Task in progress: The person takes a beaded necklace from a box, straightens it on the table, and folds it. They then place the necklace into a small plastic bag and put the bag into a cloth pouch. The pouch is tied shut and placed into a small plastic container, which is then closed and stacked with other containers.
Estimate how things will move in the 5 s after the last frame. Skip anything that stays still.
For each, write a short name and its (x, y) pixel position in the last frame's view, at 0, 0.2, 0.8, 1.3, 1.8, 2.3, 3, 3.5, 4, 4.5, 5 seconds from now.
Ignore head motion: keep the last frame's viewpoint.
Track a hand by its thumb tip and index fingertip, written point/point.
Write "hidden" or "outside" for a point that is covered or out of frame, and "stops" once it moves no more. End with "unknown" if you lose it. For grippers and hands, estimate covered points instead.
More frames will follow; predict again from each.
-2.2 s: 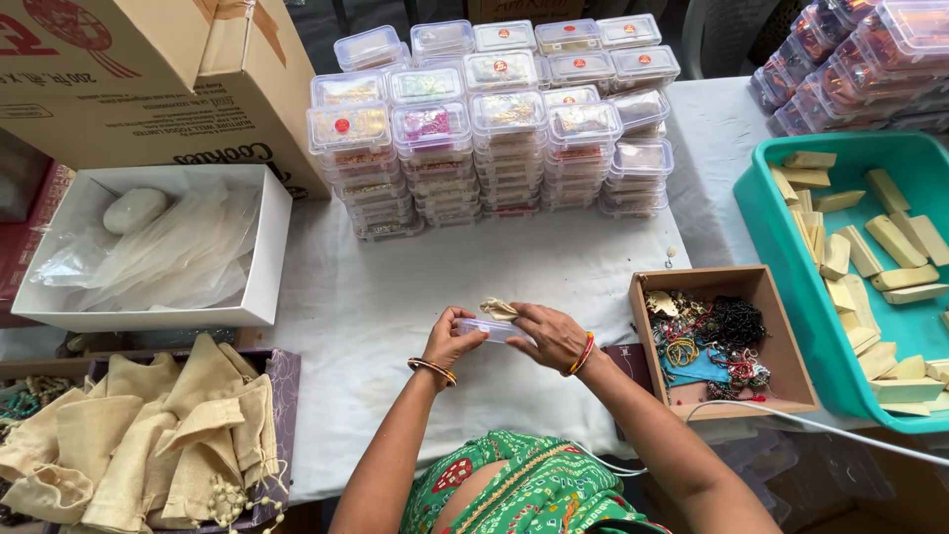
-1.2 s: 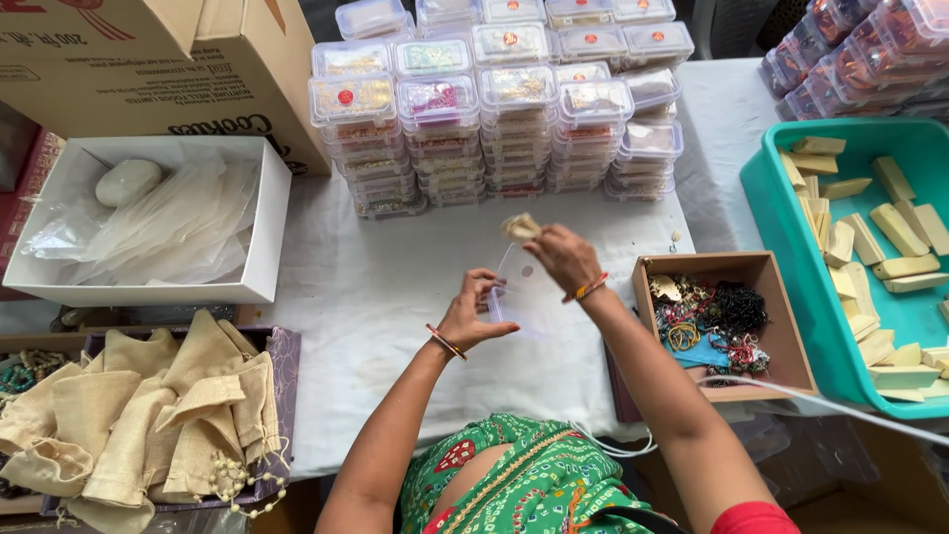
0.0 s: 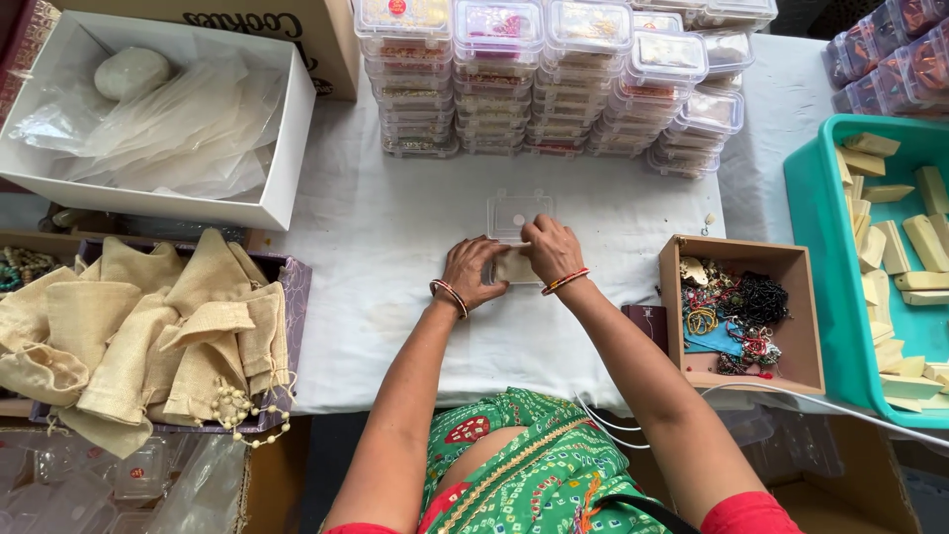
clear plastic container with red sticker: (517, 255) (518, 254) (517, 260) (517, 257) (516, 271) (518, 272) (518, 269) (650, 202) (713, 111) (721, 105) (721, 105)
left hand: (504, 286)/(505, 247) (505, 275)/(504, 250) (507, 275)/(501, 255) (490, 265)/(493, 248) (495, 282)/(487, 235) (494, 305)/(505, 262) (499, 295)/(505, 256) (503, 299)/(494, 245) (509, 299)/(503, 247) (508, 296)/(498, 245) (504, 301)/(495, 251)
right hand: (523, 248)/(522, 241) (530, 265)/(529, 260) (530, 274)/(537, 236) (541, 270)/(542, 264) (537, 274)/(548, 235) (534, 301)/(535, 259) (528, 304)/(538, 260) (646, 236)/(674, 196) (724, 141)/(730, 107) (758, 157)/(798, 125) (715, 320)/(734, 321)

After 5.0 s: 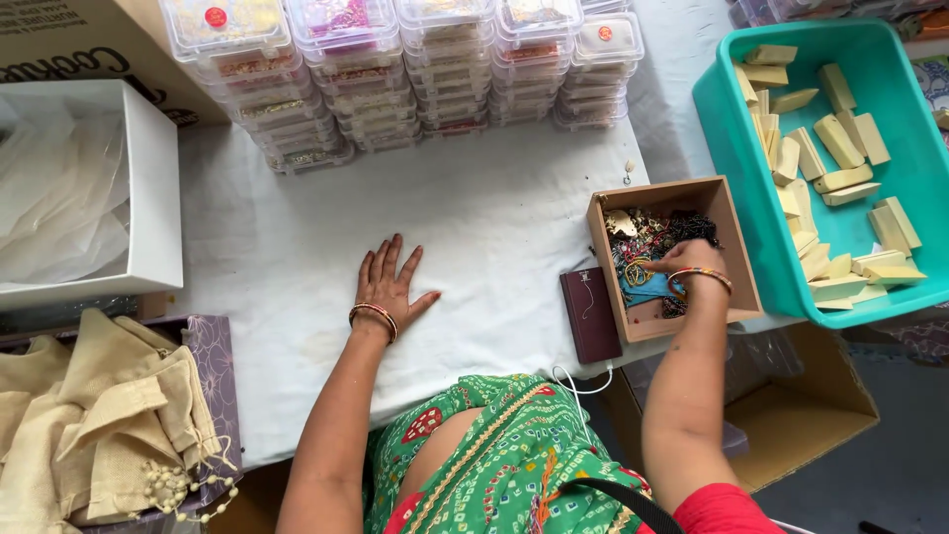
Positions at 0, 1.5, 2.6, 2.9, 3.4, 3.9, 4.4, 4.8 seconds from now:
gold beaded necklace: (638, 273) (438, 271) (431, 289) (442, 297) (430, 253) (410, 235) (403, 244) (417, 227)
left hand: (438, 295)/(419, 246) (430, 282)/(427, 252) (429, 259)/(430, 289) (434, 257)/(439, 286) (295, 239)/(308, 241) (332, 254)/(299, 224) (321, 274)/(285, 240) (322, 275)/(290, 242)
right hand: (649, 265)/(667, 262) (446, 265)/(446, 260) (443, 278)/(442, 269) (442, 277)/(442, 274) (525, 202)/(531, 192) (491, 237)/(509, 217) (518, 229)/(517, 221) (542, 206)/(535, 201)

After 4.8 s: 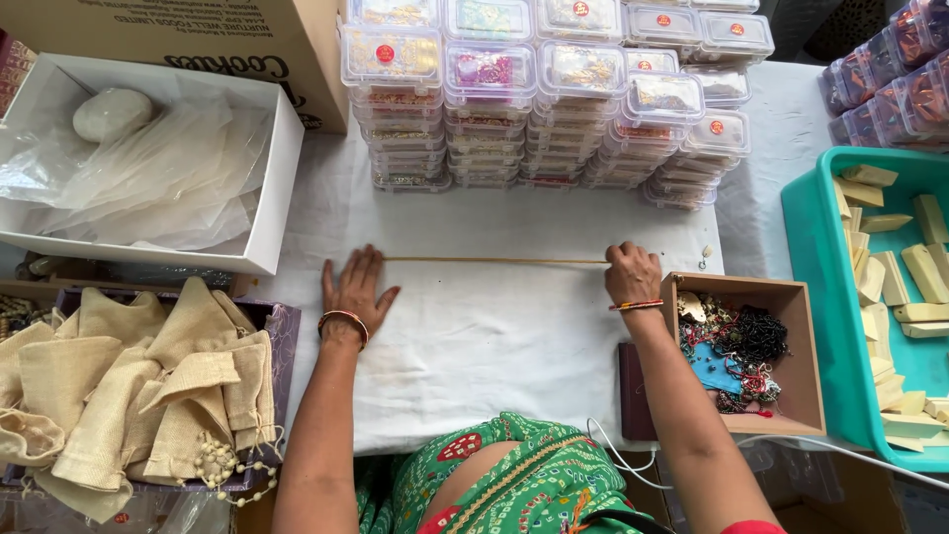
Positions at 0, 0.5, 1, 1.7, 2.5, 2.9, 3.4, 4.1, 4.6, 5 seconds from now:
gold beaded necklace: (497, 261) (503, 270) (504, 263) (495, 266) (504, 265) (502, 262) (501, 254) (501, 261) (510, 267) (536, 274)
left hand: (396, 287)/(374, 249) (401, 297)/(391, 262) (402, 294)/(393, 262) (399, 295)/(391, 263) (397, 290)/(390, 259) (397, 292)/(391, 260) (396, 292)/(390, 260) (384, 269)/(384, 266) (398, 278)/(398, 259) (442, 294)/(443, 290)
right hand: (616, 266)/(610, 259) (442, 321)/(459, 269) (569, 276)/(602, 248) (487, 277)/(511, 239) (615, 273)/(617, 268) (612, 261)/(607, 247) (472, 308)/(495, 253) (619, 258)/(617, 255) (543, 272)/(548, 250) (456, 304)/(451, 286)

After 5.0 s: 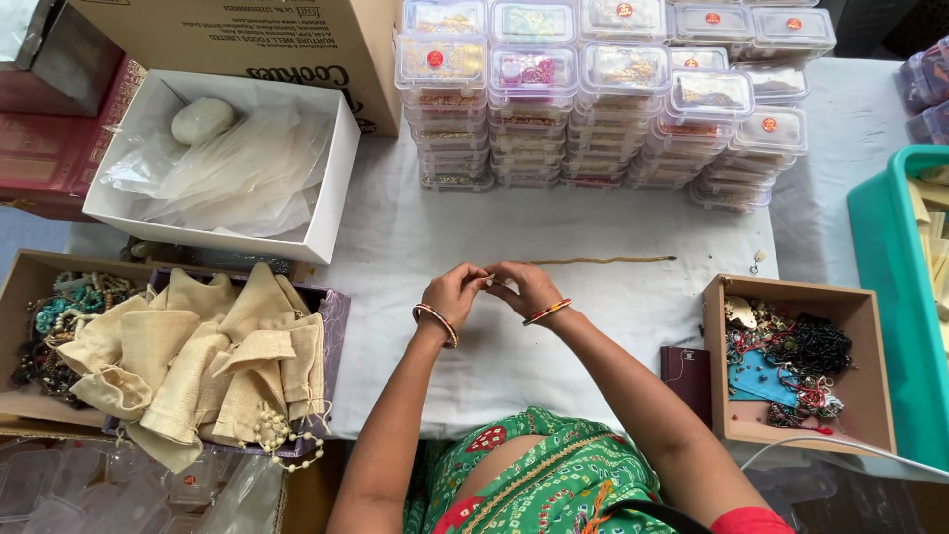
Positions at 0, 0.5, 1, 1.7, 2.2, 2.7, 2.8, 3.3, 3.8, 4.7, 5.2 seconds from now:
gold beaded necklace: (571, 261) (587, 277) (522, 290) (505, 278) (492, 261) (519, 295) (517, 287) (504, 275) (522, 290) (523, 295) (522, 300)
left hand: (478, 278)/(479, 275) (494, 273)/(502, 273) (508, 283)/(513, 282) (496, 272)/(497, 261) (490, 265)/(498, 260) (512, 289)/(522, 297) (510, 283)/(522, 289) (503, 274)/(498, 267) (523, 295)/(529, 298) (516, 292)/(519, 285) (515, 297)/(515, 292)
right hand: (491, 287)/(486, 270) (511, 288)/(509, 288) (515, 283)/(521, 280) (512, 300)/(519, 295) (515, 295)/(513, 300) (530, 277)/(535, 274) (530, 278)/(533, 278) (515, 302)/(513, 293) (533, 291)/(525, 284) (536, 293)/(528, 283) (538, 293)/(532, 289)

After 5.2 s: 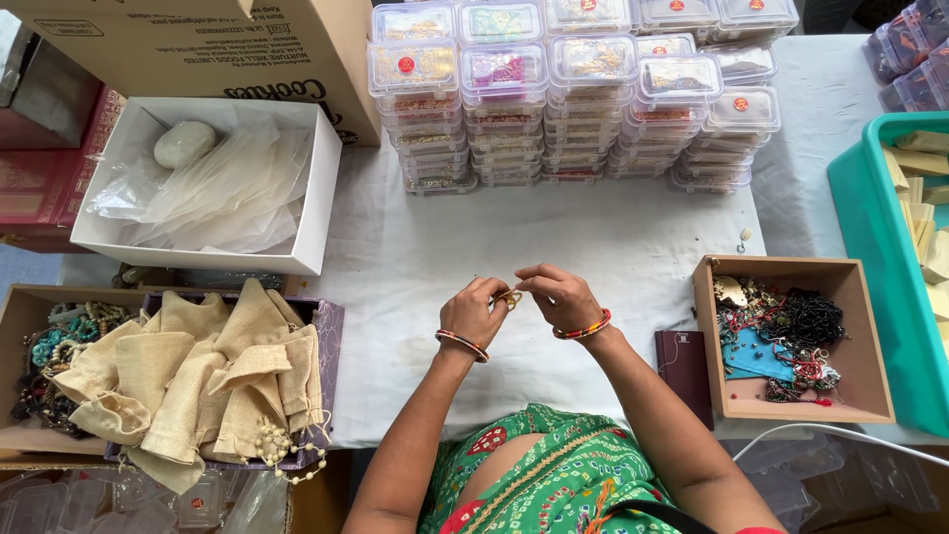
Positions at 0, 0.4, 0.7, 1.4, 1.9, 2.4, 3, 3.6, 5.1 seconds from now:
gold beaded necklace: (510, 298) (505, 285) (507, 288) (511, 290) (511, 293) (507, 285) (510, 293) (514, 294) (542, 300)
left hand: (503, 295)/(503, 291) (505, 287)/(501, 277) (506, 289)/(504, 285) (512, 292)/(513, 296) (510, 290)/(513, 296) (506, 285)/(510, 287) (509, 294)/(505, 291) (508, 287)/(511, 283) (281, 224)/(279, 217)
right hand: (525, 289)/(519, 286) (522, 288)/(513, 281) (518, 293)/(516, 283) (520, 293)/(527, 281) (522, 292)/(519, 289) (518, 289)/(521, 283) (530, 282)/(530, 280) (525, 284)/(510, 269) (554, 274)/(536, 282)

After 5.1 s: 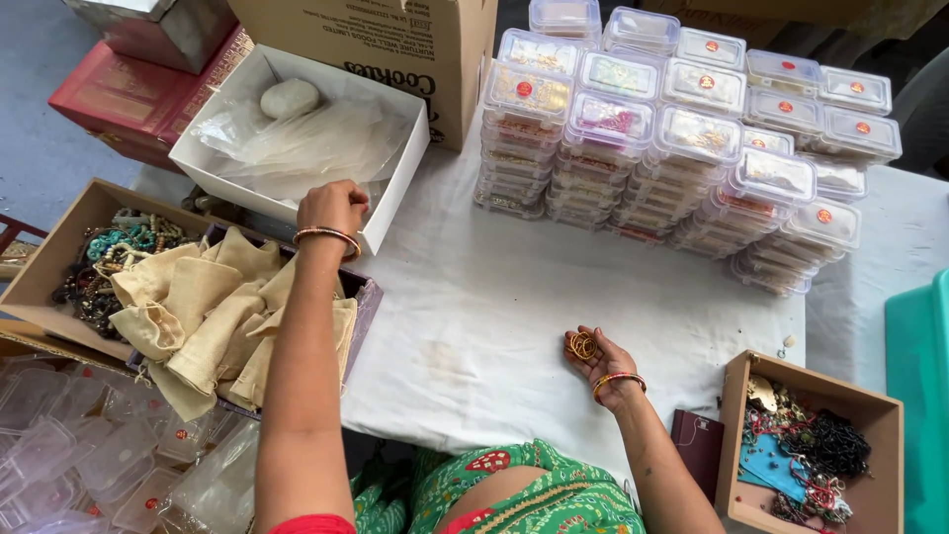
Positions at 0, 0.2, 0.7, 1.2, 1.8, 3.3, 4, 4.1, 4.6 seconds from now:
small clear plastic bag: hidden hidden hidden hidden hidden (495, 284) (505, 286) (504, 285) (527, 283)
left hand: (365, 203)/(365, 196) (373, 197)/(372, 193) (352, 201)/(330, 200) (295, 246)/(291, 251) (307, 243)/(306, 224) (516, 308)/(500, 274) (562, 331)/(550, 307) (553, 331)/(543, 312) (531, 323)/(534, 314)

